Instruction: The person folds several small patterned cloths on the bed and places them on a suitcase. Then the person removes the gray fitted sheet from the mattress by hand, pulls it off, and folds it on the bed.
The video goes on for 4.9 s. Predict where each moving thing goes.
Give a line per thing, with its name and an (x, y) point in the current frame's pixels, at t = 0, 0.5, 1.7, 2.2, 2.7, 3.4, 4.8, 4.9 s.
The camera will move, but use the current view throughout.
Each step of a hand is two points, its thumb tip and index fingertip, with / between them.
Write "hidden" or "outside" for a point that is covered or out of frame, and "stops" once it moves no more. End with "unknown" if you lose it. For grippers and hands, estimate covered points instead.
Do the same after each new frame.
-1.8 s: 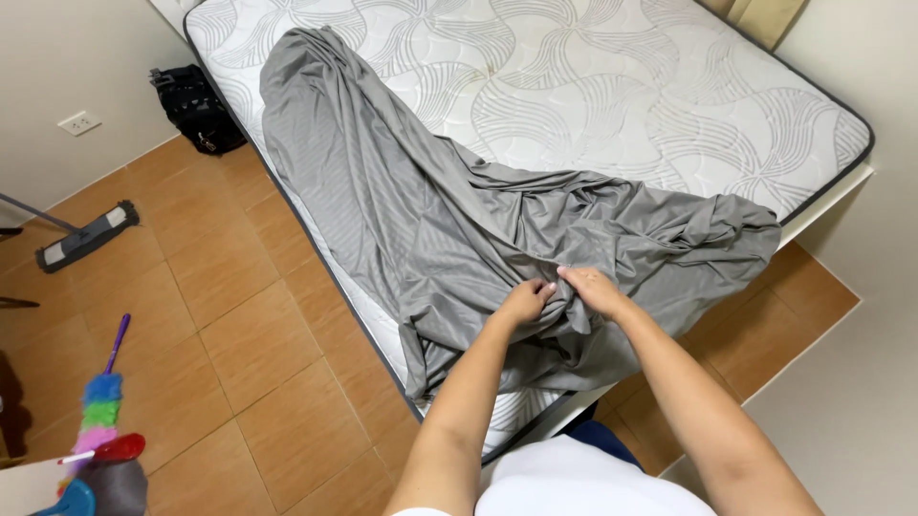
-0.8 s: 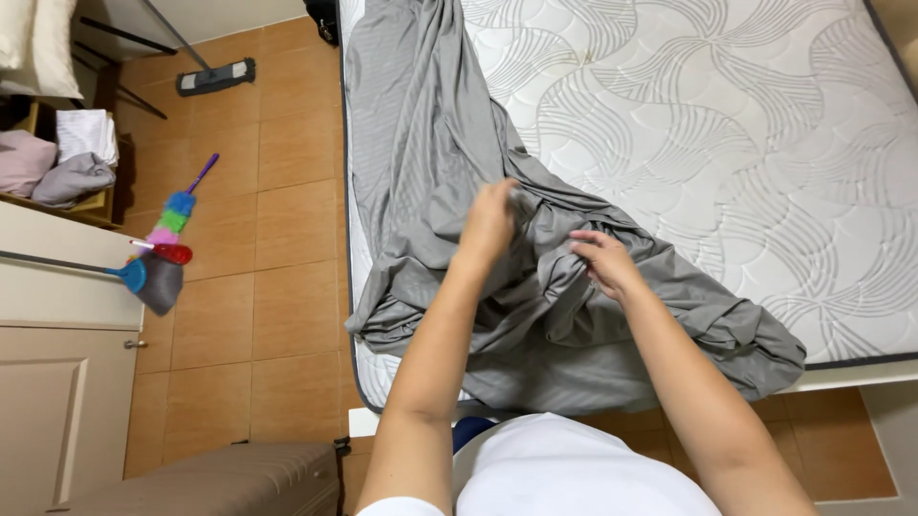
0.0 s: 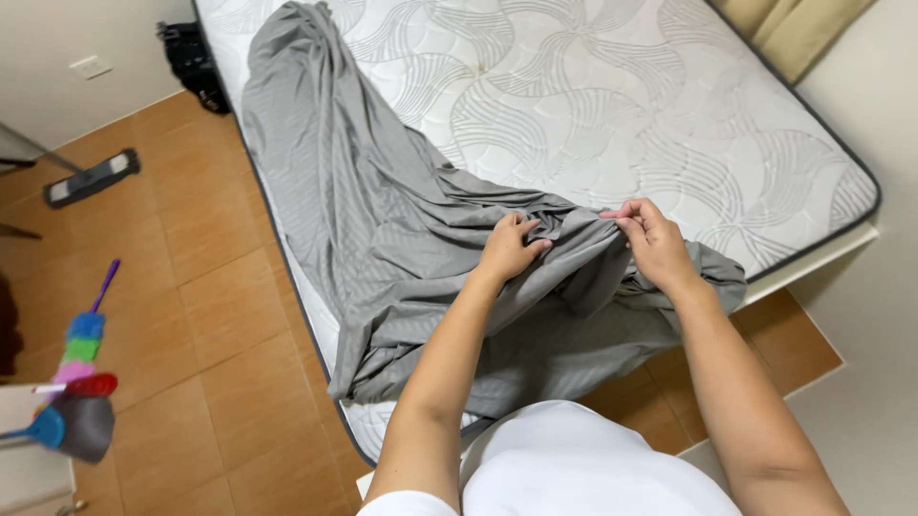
gray fitted sheet: (430, 251) (422, 254) (493, 271) (532, 276) (531, 267) (519, 269) (475, 242) (474, 244)
left hand: (546, 244)/(537, 223) (563, 185)/(547, 204) (614, 244)/(620, 236) (575, 227)/(587, 206) (588, 208)/(589, 196) (580, 248)/(580, 231) (593, 248)/(594, 242) (581, 240)/(582, 236)
right hand: (623, 218)/(622, 218) (635, 288)/(643, 267) (622, 257)/(615, 235) (721, 185)/(713, 186) (685, 273)/(672, 255) (611, 272)/(601, 252) (623, 275)/(624, 238) (600, 273)/(598, 239)

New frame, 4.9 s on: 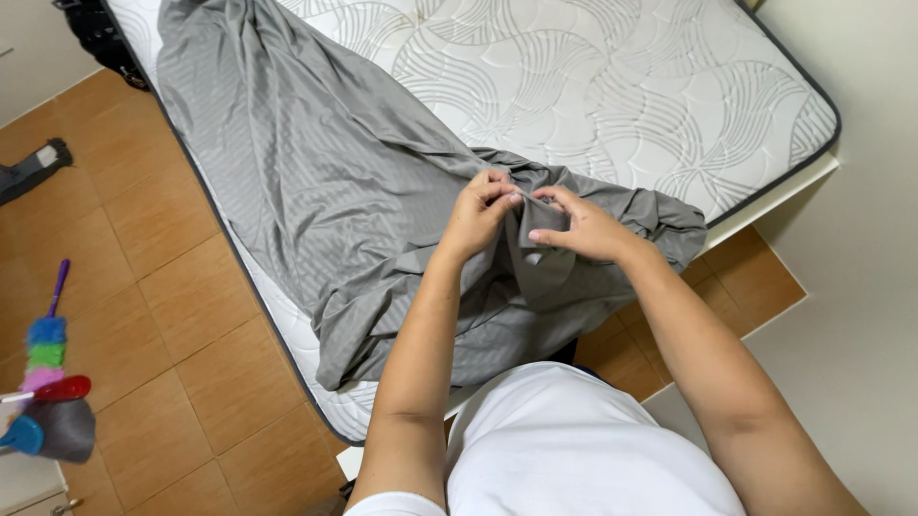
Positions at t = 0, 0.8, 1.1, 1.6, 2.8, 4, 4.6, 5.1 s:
gray fitted sheet: (402, 215) (446, 192) (502, 164) (535, 150) (494, 151) (521, 139) (581, 139) (560, 145)
left hand: (517, 201)/(518, 196) (529, 86)/(526, 79) (580, 75)/(591, 60) (672, 30)/(680, 24) (670, 44)/(662, 44) (768, 31)/(778, 1) (715, 90)/(714, 66) (640, 96)/(635, 91)
right hand: (536, 236)/(534, 198) (728, 106)/(729, 112) outside (762, 78)/(744, 81) (757, 57)/(743, 71) (727, 63)/(717, 53) (728, 3)/outside (753, 7)/(755, 2)

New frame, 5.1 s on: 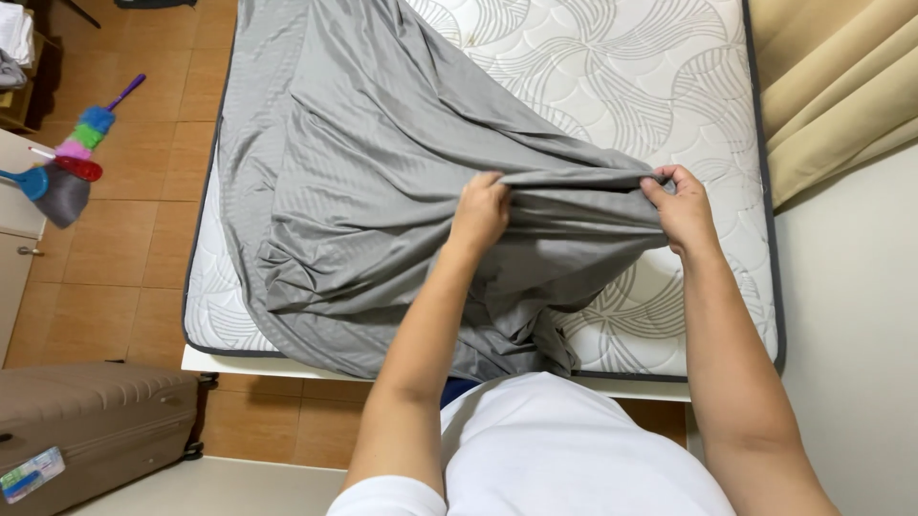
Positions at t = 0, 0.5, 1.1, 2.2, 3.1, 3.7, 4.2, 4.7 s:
gray fitted sheet: (409, 193) (425, 187) (426, 194) (324, 184) (301, 176) (321, 189) (308, 207) (355, 206)
left hand: (507, 196)/(506, 189) (554, 222)/(559, 207) (515, 233)/(510, 225) (445, 214)/(445, 199) (417, 233)/(413, 211) (394, 163)/(396, 153) (394, 226)/(396, 201) (386, 239)/(380, 230)
right hand: (643, 180)/(650, 176) (689, 169)/(689, 170) (740, 159)/(736, 156) (470, 202)/(475, 183) (445, 176)/(455, 174) (572, 173)/(581, 158) (423, 202)/(428, 189) (529, 159)/(536, 154)

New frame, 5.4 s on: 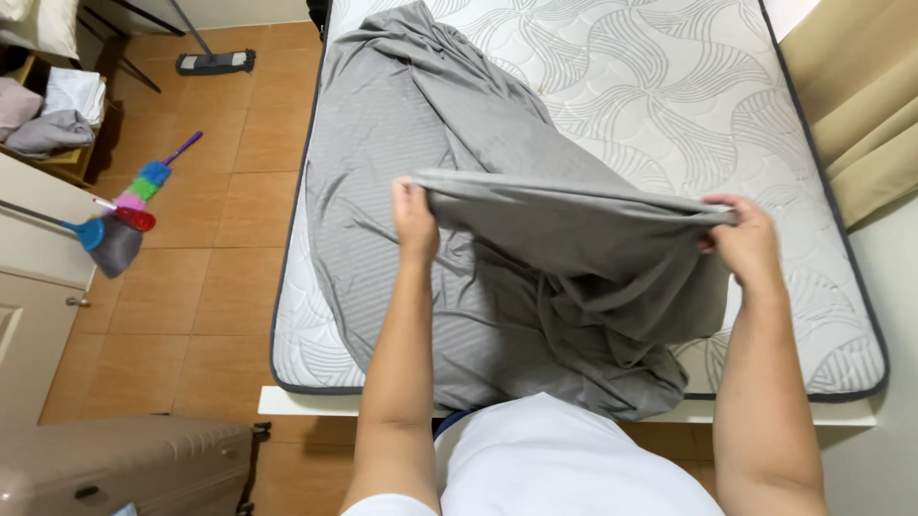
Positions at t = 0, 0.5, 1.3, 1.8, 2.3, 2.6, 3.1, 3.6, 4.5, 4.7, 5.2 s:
gray fitted sheet: (488, 229) (433, 228) (441, 211) (484, 218) (504, 220) (494, 209) (495, 197) (562, 197) (663, 174) (661, 178) (647, 182)
left hand: (416, 182)/(421, 185) (311, 191)/(332, 185) (500, 279)/(508, 273) (571, 254)/(549, 205) (634, 272)/(637, 258) (641, 228)/(654, 205) (620, 154)/(624, 132) (787, 119)/(809, 97) (884, 167)/(914, 156) (917, 152)/outside (785, 199)/(783, 177)
right hand: (713, 229)/(706, 200) (541, 261)/(539, 247) (532, 317)/(530, 305) (667, 286)/(666, 282) (686, 301)/(682, 283) (683, 300)/(682, 281) (704, 279)/(712, 261) (768, 287)/(766, 283) (879, 177)/outside (885, 168)/(897, 149) outside

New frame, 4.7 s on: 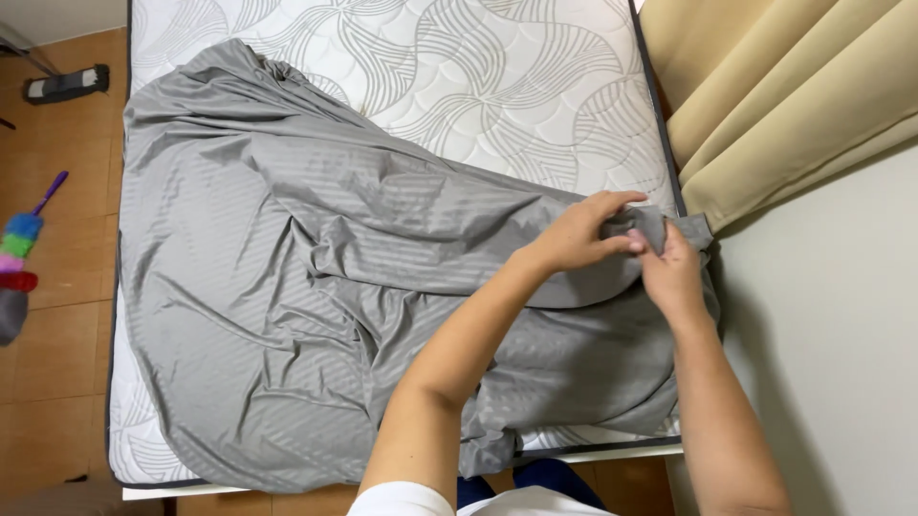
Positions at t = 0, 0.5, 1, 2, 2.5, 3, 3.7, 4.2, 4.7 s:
gray fitted sheet: (380, 287) (382, 281) (356, 315) (299, 359) (251, 412) (295, 393) (185, 398) (214, 385) (203, 374)
left hand: (633, 248)/(646, 208) (548, 274)/(551, 244) (493, 323)/(500, 302) (306, 399)/(298, 395) (254, 466)/(265, 459) (282, 403)/(286, 399) (140, 430)/(144, 411) (196, 367)/(205, 356) (174, 417)/(181, 404)
right hand: (635, 243)/(651, 216) (825, 250)/(831, 246) (548, 289)/(557, 243) (513, 320)/(529, 315) (293, 445)/(279, 426) (352, 436)/(351, 422) (170, 423)/(189, 404) (230, 428)/(262, 408) (200, 428)/(209, 406)

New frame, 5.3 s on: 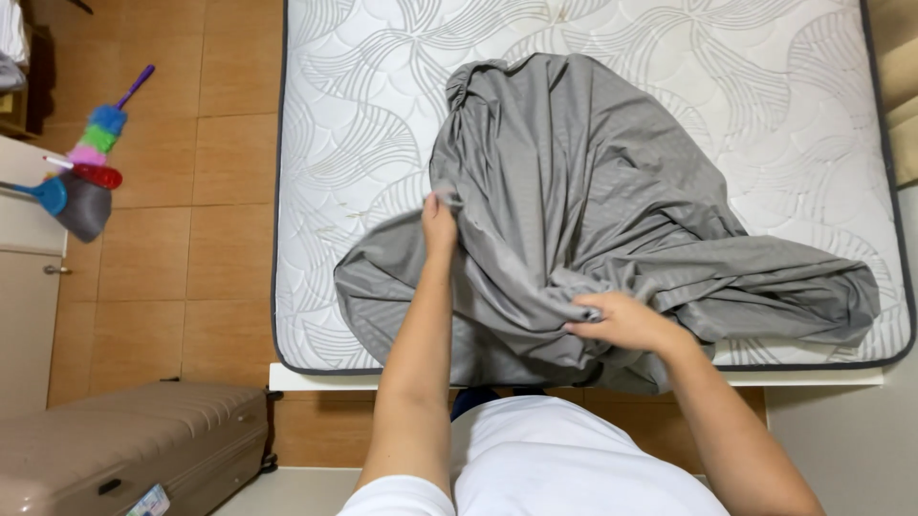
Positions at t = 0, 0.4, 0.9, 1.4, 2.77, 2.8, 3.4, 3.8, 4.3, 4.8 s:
gray fitted sheet: (574, 236) (621, 238) (626, 246) (613, 280) (600, 288) (603, 285) (630, 254) (647, 243) (650, 255) (632, 253)
left hand: (443, 195)/(451, 190) (613, 242)/(620, 251) (590, 271)/(594, 266) (566, 286)/(598, 253) (562, 268)/(553, 260) (564, 268)/(555, 260) (507, 206)/(498, 195) (568, 174)/(563, 175) (625, 215)/(619, 205) (553, 269)/(538, 261)
right hand: (570, 328)/(565, 314) (600, 312)/(589, 270) (686, 273)/(703, 217) (639, 298)/(626, 290) (618, 152)/(603, 152) (621, 148)/(606, 147) (711, 82)/(703, 86) (846, 37)/(849, 31) (624, 209)/(606, 200) (693, 114)/(694, 108)

